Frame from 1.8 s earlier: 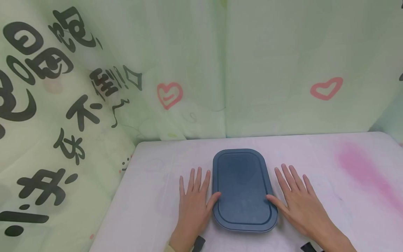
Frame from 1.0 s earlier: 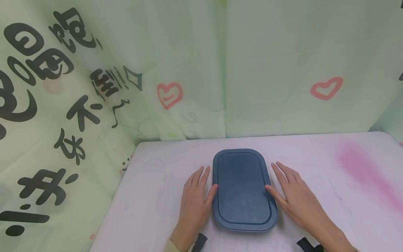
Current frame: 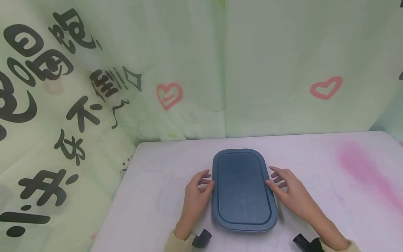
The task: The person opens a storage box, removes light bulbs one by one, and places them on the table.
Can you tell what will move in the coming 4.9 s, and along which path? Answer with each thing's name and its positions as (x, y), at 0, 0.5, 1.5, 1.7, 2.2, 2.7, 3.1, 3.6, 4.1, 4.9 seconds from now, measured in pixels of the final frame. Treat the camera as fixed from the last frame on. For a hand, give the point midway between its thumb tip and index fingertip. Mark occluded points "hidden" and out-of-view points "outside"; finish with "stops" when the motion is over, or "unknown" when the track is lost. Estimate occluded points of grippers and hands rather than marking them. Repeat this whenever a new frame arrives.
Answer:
dark blue box lid: (243, 188) (243, 188) (243, 188) (243, 188) (243, 187) (243, 187) (243, 186) (240, 185) (234, 185) (220, 185)
left hand: (217, 175) (218, 176) (219, 176) (219, 177) (219, 176) (219, 176) (218, 175) (215, 175) (210, 174) (198, 175)
right hand: (271, 173) (270, 174) (271, 173) (271, 173) (272, 173) (272, 172) (272, 171) (269, 171) (263, 171) (250, 173)

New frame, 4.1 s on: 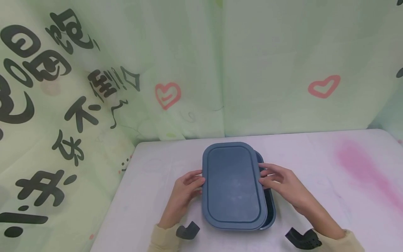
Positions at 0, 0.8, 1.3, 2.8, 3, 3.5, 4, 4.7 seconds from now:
dark blue box lid: (232, 184) (219, 185) (210, 185) (187, 188) (184, 188) (177, 188) (174, 189) (172, 193)
left hand: (209, 174) (197, 175) (190, 175) (169, 179) (167, 179) (161, 180) (158, 181) (158, 185)
right hand: (262, 170) (249, 172) (240, 174) (217, 176) (214, 176) (205, 177) (202, 177) (200, 188)

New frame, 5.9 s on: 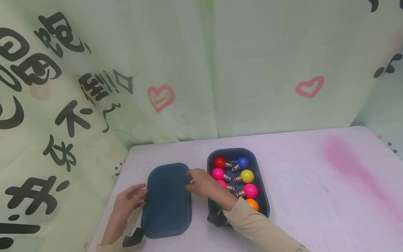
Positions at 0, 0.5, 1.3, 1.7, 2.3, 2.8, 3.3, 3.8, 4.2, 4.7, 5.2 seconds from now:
left hand: (153, 185) (161, 182) (190, 178) (202, 177) (213, 183) stops
right hand: (192, 181) (197, 180) (220, 175) (228, 174) (229, 172) (228, 166) (226, 162) stops

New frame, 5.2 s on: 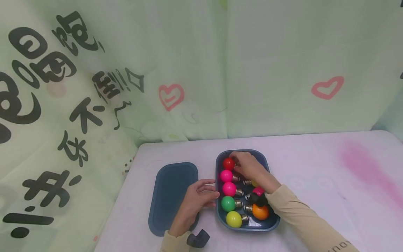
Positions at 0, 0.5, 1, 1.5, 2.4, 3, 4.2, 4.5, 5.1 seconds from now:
red light bulb: (230, 164) (234, 162) (243, 160) (256, 156) (271, 155) (278, 158) (281, 162) stops
right hand: (237, 161) (240, 160) (248, 159) (260, 156) (275, 155) (282, 158) (284, 160) (284, 161) (277, 157)

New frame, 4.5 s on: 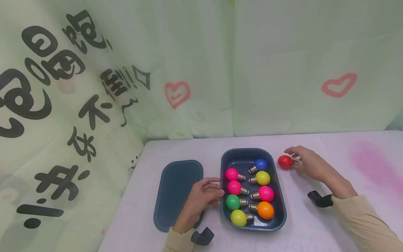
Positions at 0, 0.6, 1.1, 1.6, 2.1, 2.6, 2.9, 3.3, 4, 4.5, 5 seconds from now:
pink light bulb: (234, 175) (234, 175) (234, 175) (234, 175) (234, 175) (234, 175) (234, 175) (233, 174) (234, 172) (240, 170) (248, 167)
right hand: (291, 160) (284, 156) (271, 157) (259, 160) (248, 165) (241, 169) (238, 170) (236, 171) (236, 170) (241, 170) (249, 169)

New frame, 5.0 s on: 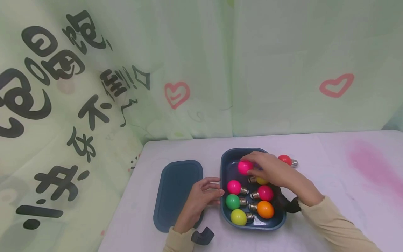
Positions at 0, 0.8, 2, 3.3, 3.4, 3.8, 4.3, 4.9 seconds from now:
pink light bulb: (247, 167) (265, 165) (287, 168) (290, 174) stops
right hand: (249, 169) (266, 167) (287, 170) (290, 175) (290, 175) (289, 172) (276, 169) (260, 170)

